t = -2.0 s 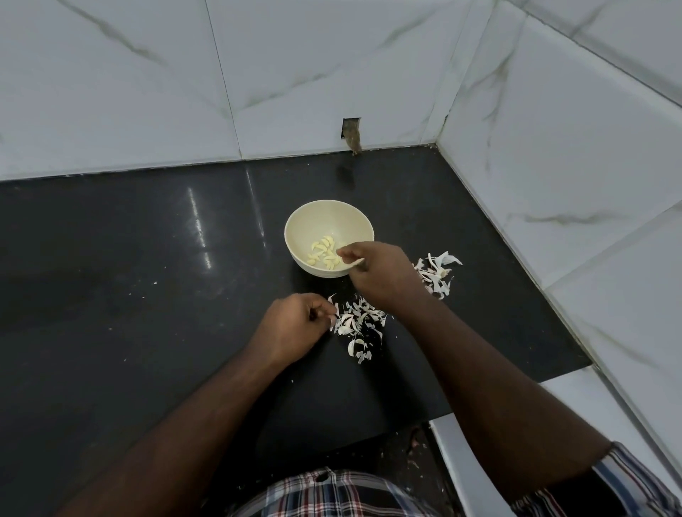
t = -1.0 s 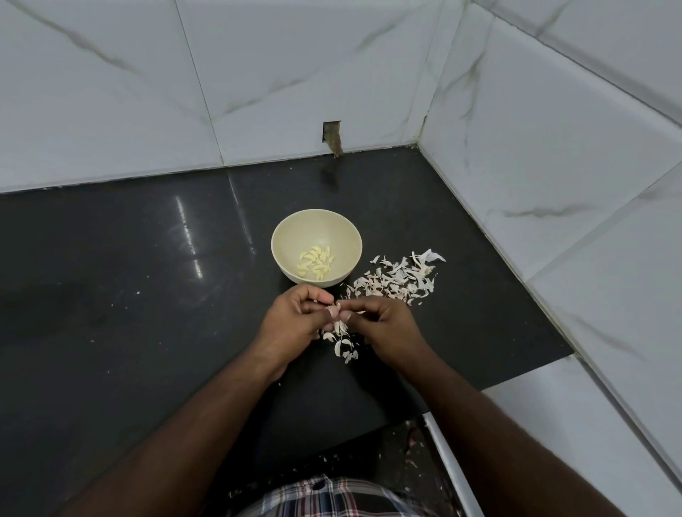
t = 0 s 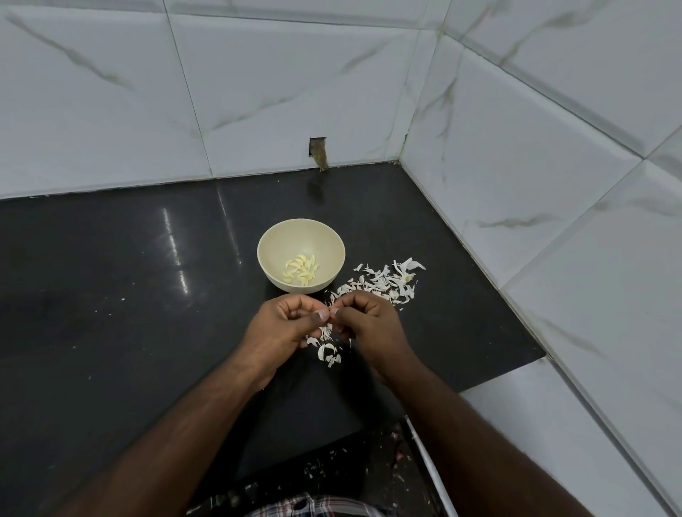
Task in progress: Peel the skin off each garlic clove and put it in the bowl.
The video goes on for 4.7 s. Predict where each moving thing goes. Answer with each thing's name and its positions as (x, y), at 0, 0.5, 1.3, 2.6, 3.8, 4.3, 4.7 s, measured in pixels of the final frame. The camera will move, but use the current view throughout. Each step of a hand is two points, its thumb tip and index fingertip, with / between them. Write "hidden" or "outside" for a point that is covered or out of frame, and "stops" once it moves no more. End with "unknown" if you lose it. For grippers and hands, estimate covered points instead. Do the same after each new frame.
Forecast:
small garlic clove: (329, 312) (328, 314) (319, 281) (326, 283) (323, 280) (326, 286) (325, 291)
left hand: (327, 312)/(327, 314) (325, 315)/(330, 313) (313, 289)/(319, 281) (326, 292)/(324, 284) (323, 282)/(325, 279) (324, 288)/(327, 285) (322, 288)/(324, 290)
right hand: (335, 313)/(332, 317) (329, 314)/(332, 310) (318, 281)/(320, 278) (333, 286)/(332, 271) (329, 284)/(329, 288) (328, 294)/(327, 295) (328, 291)/(330, 297)

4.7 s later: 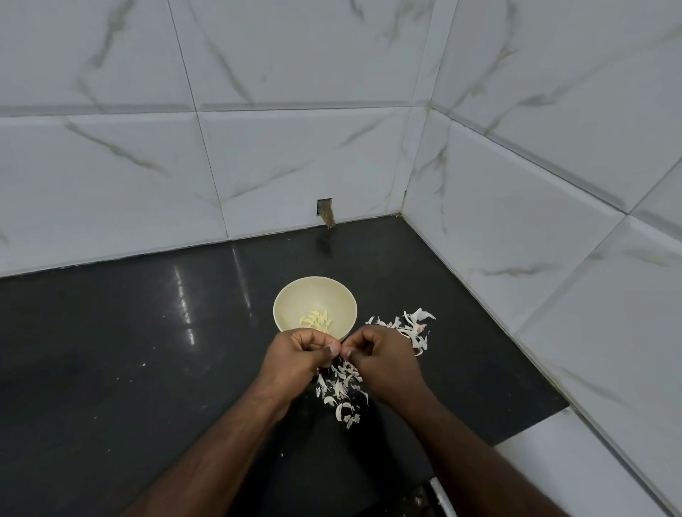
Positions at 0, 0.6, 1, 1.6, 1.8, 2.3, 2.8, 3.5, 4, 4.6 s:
left hand: (337, 347)/(339, 349) (335, 356)/(340, 351) (336, 357)/(339, 344) (338, 365)/(344, 358) (339, 366)/(343, 358) (334, 361)/(340, 349) (340, 367)/(337, 355) (339, 360)/(338, 349) (333, 353)/(336, 346) (339, 360)/(344, 347)
right hand: (343, 350)/(345, 356) (347, 364)/(344, 362) (343, 353)/(342, 358) (349, 359)/(346, 364) (349, 362)/(345, 366) (353, 371)/(347, 362) (345, 360)/(343, 358) (347, 358)/(343, 356) (345, 351)/(343, 353) (345, 352)/(346, 357)

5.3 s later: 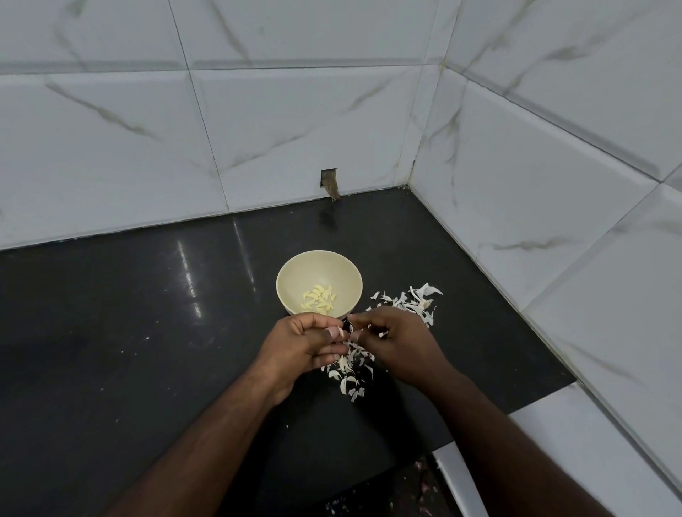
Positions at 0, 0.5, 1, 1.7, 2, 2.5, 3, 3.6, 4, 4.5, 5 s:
small garlic clove: (342, 332) (342, 334) (343, 335) (345, 336) (344, 335) (325, 318) (314, 304) hidden hidden hidden hidden
slender garlic clove: hidden hidden hidden hidden hidden hidden hidden (331, 365) (331, 353) (335, 343) (342, 339)
left hand: (338, 332)/(342, 328) (341, 334)/(345, 327) (341, 334)/(341, 330) (342, 338)/(346, 330) (343, 339)/(343, 327) (329, 317)/(328, 316) (312, 307)/(314, 298) (320, 363)/(324, 363) (329, 350)/(331, 346) (332, 348)/(333, 341) (339, 344)/(348, 328)
right hand: (355, 333)/(346, 318) (344, 338)/(337, 328) (346, 340)/(340, 327) (351, 337)/(343, 329) (354, 334)/(347, 329) (373, 330)/(361, 327) (360, 353)/(352, 349) (332, 371)/(336, 372) (333, 359)/(331, 351) (335, 344)/(334, 342) (344, 341)/(342, 345)

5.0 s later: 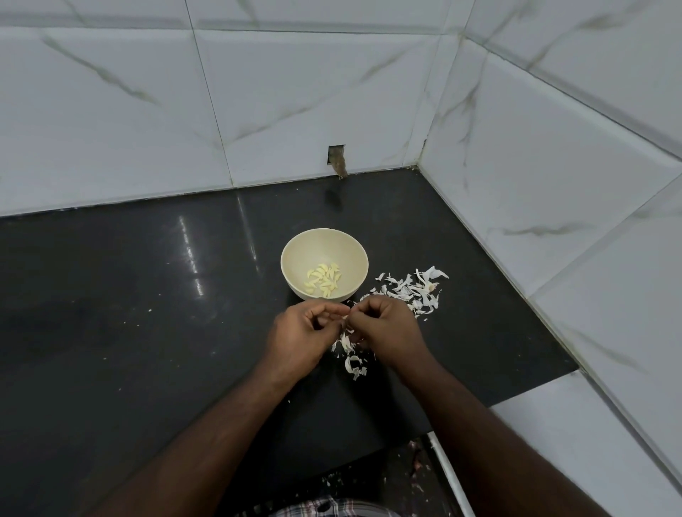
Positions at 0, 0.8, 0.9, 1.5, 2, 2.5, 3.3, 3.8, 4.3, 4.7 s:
left hand: (344, 322)/(353, 307) (342, 323)/(345, 321) (339, 326)/(345, 322) (346, 325)/(344, 314) (345, 325)/(345, 317) (342, 322)/(344, 313) (345, 325)/(350, 320) (347, 324)/(353, 319) (344, 318)/(349, 311) (343, 314)/(346, 309)
right hand: (349, 319)/(346, 323) (352, 323)/(356, 334) (353, 326)/(357, 336) (361, 324)/(364, 333) (350, 318)/(350, 321) (367, 328)/(357, 317) (356, 327)/(353, 330) (353, 328)/(354, 326) (366, 321)/(360, 314) (352, 321)/(348, 322)

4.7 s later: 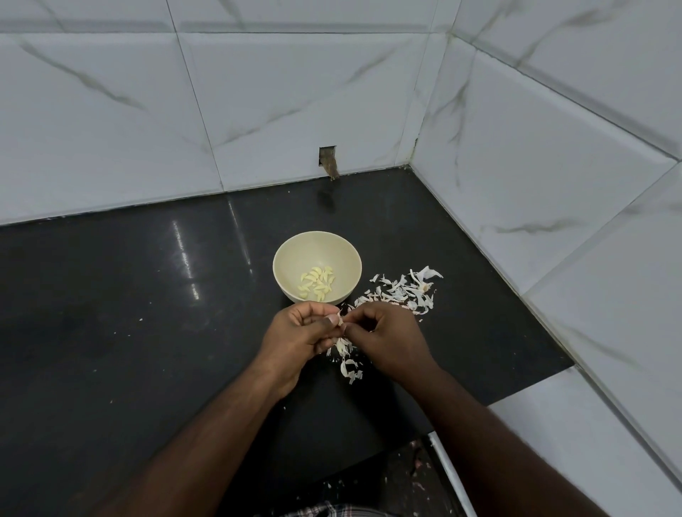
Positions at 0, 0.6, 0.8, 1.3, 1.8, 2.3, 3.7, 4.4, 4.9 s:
right hand: (346, 325)/(341, 327) (339, 327)/(349, 331) (352, 315)/(355, 324) (342, 330)/(331, 315) (345, 320)/(343, 325) (346, 322)/(342, 328) (358, 330)/(347, 325) (368, 321)/(358, 317) (349, 318)/(346, 321)

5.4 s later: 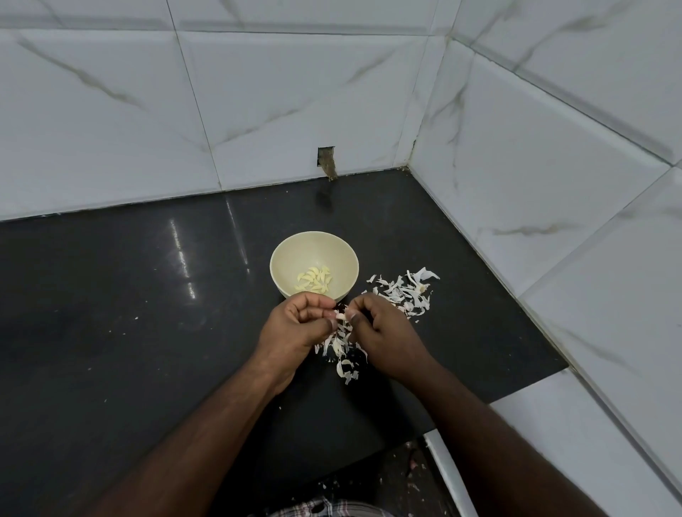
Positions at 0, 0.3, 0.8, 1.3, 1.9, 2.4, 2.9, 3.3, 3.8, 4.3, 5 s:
right hand: (350, 310)/(351, 320) (344, 313)/(344, 323) (358, 307)/(357, 316) (359, 314)/(354, 307) (343, 327)/(339, 328) (344, 324)/(338, 326) (349, 322)/(345, 327) (347, 321)/(345, 325) (365, 319)/(351, 316) (343, 325)/(332, 314) (335, 328)/(327, 309)

